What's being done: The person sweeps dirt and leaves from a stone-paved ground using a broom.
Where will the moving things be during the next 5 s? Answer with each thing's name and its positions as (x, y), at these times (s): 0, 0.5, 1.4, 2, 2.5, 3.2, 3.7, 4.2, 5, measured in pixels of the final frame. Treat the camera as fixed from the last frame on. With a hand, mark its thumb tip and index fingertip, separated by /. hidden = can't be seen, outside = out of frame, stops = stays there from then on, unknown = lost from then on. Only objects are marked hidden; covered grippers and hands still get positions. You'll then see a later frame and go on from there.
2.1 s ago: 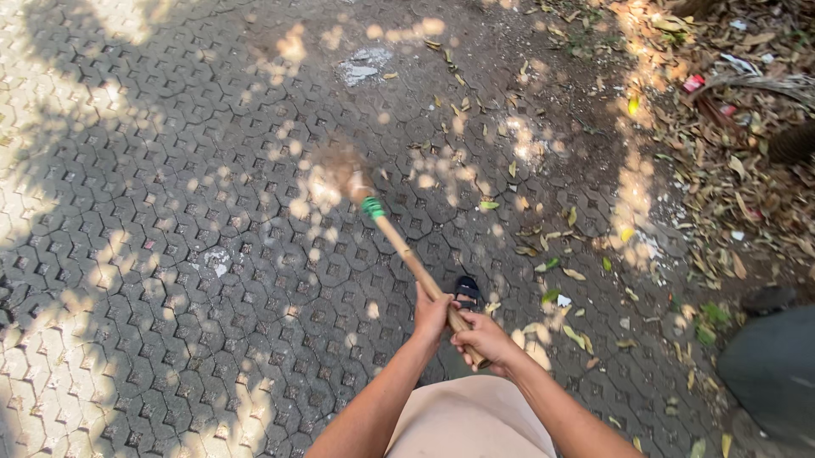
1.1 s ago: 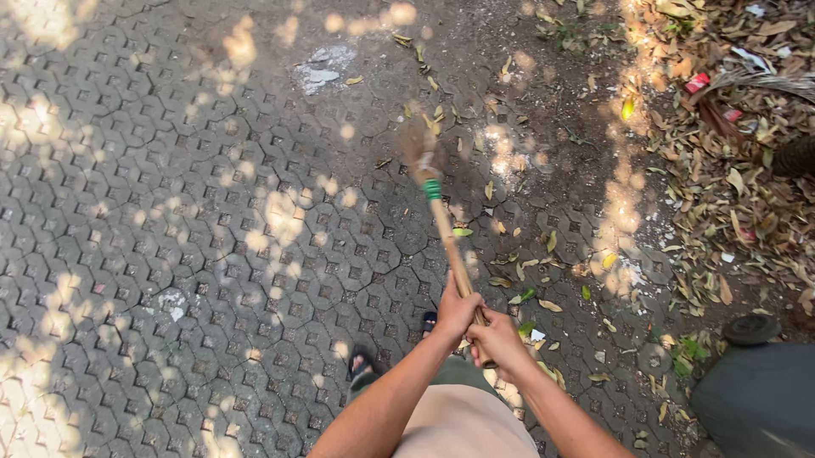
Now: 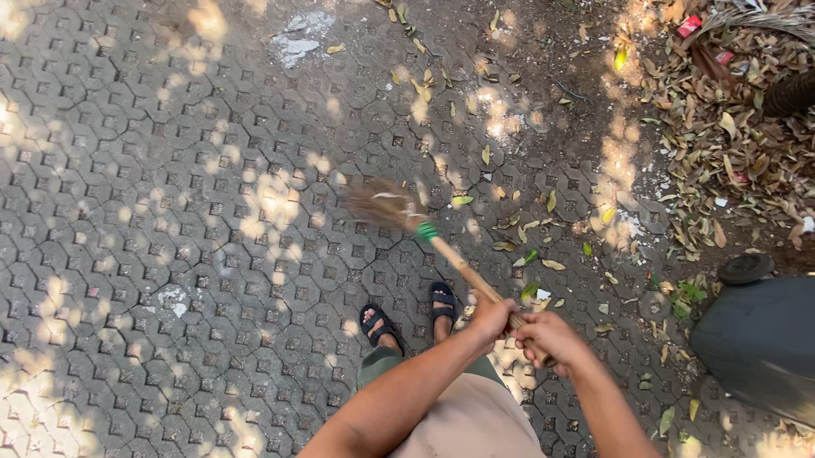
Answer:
straw broom with wooden handle and green binding: (441, 247) (510, 201) (527, 172) (474, 211) (393, 193) (408, 175) (359, 132) (448, 123) (171, 47)
left hand: (514, 305)/(489, 292) (547, 284)/(531, 257) (538, 266)/(511, 226) (501, 269)/(487, 249) (461, 243)/(433, 231) (436, 243)/(427, 225) (413, 202)/(394, 184) (464, 185)/(456, 176) (277, 87)/(244, 96)
right hand: (516, 333)/(512, 331) (536, 317)/(532, 312) (526, 290)/(525, 289) (494, 288)/(495, 290) (471, 276)/(467, 273) (413, 255)/(413, 253) (399, 228)/(402, 217) (440, 194)/(443, 196) (280, 89)/(274, 84)

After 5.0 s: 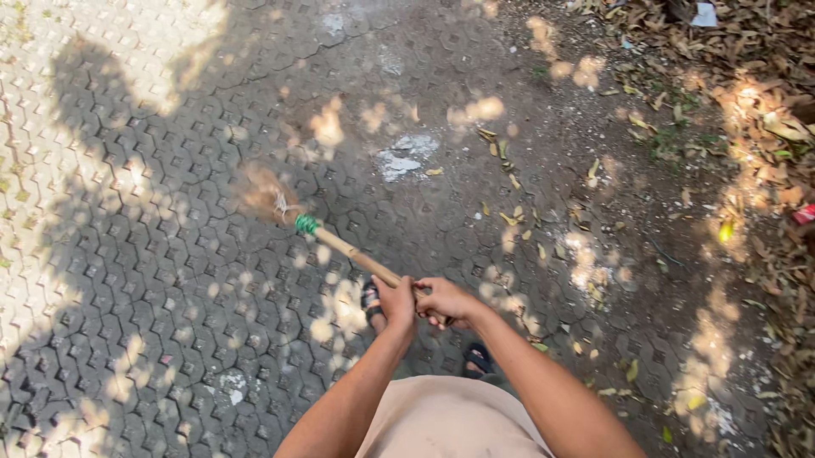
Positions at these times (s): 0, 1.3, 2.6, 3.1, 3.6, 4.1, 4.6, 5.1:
straw broom with wooden handle and green binding: (329, 239) (418, 150) (537, 119) (619, 130) (536, 89) (613, 84) (620, 71) (590, 33)
left hand: (408, 279)/(374, 273) (419, 208)/(424, 199) (580, 193)/(562, 180) (599, 193)/(597, 185) (577, 156)/(559, 150) (585, 138)/(585, 138) (514, 102)/(516, 114) (514, 44)/(518, 57)
right hand: (421, 309)/(412, 291) (393, 222)/(396, 218) (586, 202)/(578, 194) (586, 190)/(587, 187) (584, 159)/(573, 152) (575, 119)/(575, 122) (535, 111)/(534, 114) (526, 62)/(519, 64)

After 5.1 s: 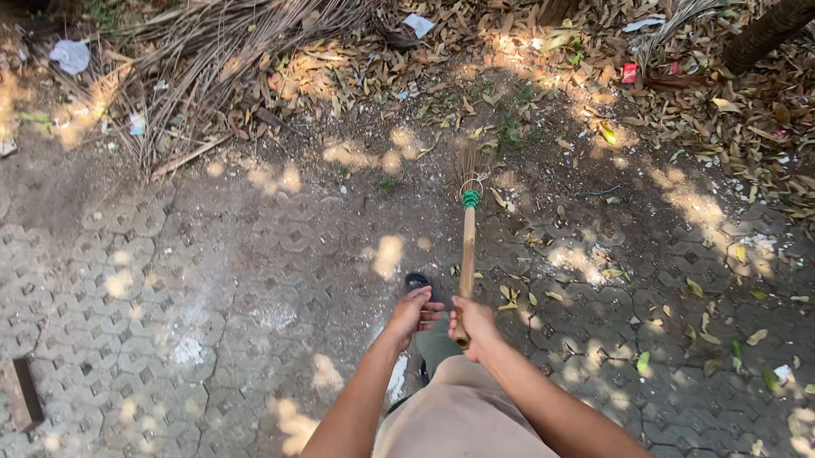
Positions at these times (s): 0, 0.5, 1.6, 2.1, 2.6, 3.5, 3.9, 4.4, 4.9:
straw broom with wooden handle and green binding: (470, 225) (443, 163) (364, 130) (363, 135) (304, 73) (276, 50) (276, 12) (314, 128) (338, 181)
left hand: (426, 293)/(433, 288) (412, 196)/(417, 199) (330, 134)/(337, 144) (305, 153)/(312, 163) (246, 76)/(252, 87) (254, 70)/(257, 86) (269, 56)/(273, 72) (286, 157)/(293, 168) (311, 203)/(305, 215)
right hand: (456, 299)/(454, 307) (417, 199)/(409, 203) (340, 146)/(334, 149) (314, 157)/(313, 158) (254, 81)/(255, 83) (215, 52)/(233, 53) (210, 44)/(240, 43) (226, 133)/(259, 151) (249, 183)/(282, 189)

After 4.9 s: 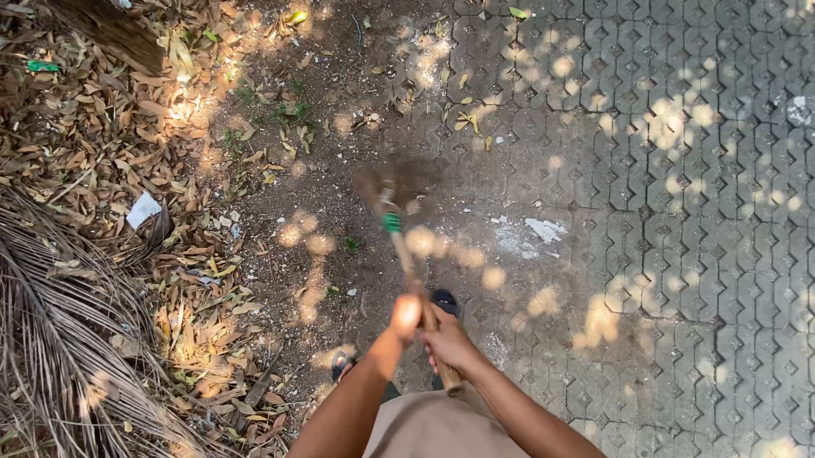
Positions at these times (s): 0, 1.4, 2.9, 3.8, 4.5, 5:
straw broom with wooden handle and green binding: (400, 248) (381, 209) (410, 189) (299, 255) (307, 186) (525, 84)
left hand: (419, 286)/(428, 295) (401, 258)/(412, 265) (411, 244)/(415, 246) (312, 295)/(323, 296) (359, 224)/(370, 229) (454, 174)/(457, 179)
right hand: (423, 339)/(420, 305) (419, 302)/(427, 269) (418, 252)/(412, 239) (311, 317)/(308, 305) (375, 289)/(370, 272) (516, 162)/(516, 161)

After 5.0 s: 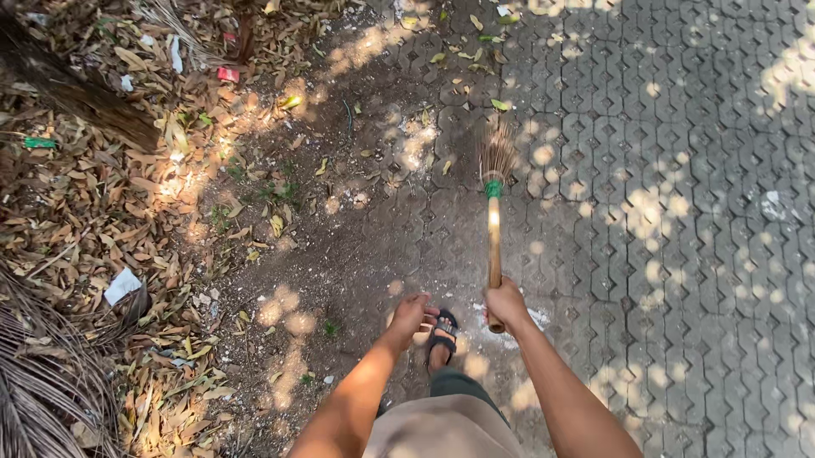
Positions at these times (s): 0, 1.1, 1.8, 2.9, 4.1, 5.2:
straw broom with wooden handle and green binding: (494, 216) (365, 230) (340, 216) (286, 267) (249, 231) (310, 174)
left hand: (425, 294)/(429, 295) (387, 273)/(393, 286) (366, 271)/(366, 279) (318, 298)/(318, 303) (289, 270)/(288, 278) (352, 229)/(355, 232)
right hand: (485, 293)/(485, 290) (386, 300)/(382, 292) (319, 321)/(326, 301) (264, 359)/(276, 347) (247, 325)/(260, 316) (314, 266)/(334, 228)

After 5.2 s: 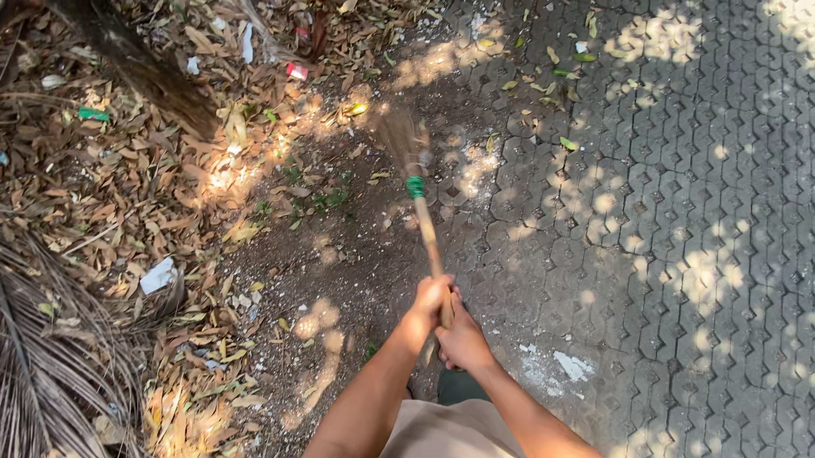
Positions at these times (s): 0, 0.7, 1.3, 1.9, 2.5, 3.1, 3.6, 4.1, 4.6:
straw broom with wooden handle and green binding: (424, 219) (351, 202) (335, 227) (387, 162) (673, 161) (572, 144) (598, 159) (600, 138) (509, 164)
left hand: (451, 277)/(452, 279) (411, 248)/(416, 255) (369, 256)/(375, 258) (434, 210)/(441, 217) (637, 231)/(633, 237) (595, 212)/(588, 212) (590, 221)/(586, 227) (605, 213)/(606, 225) (545, 218)/(547, 229)
right hand: (441, 329)/(455, 286) (451, 279)/(435, 243) (384, 282)/(374, 264) (471, 256)/(459, 217) (658, 244)/(656, 236) (649, 243)/(640, 213) (620, 229)/(608, 216) (627, 224)/(620, 209) (605, 219)/(590, 206)

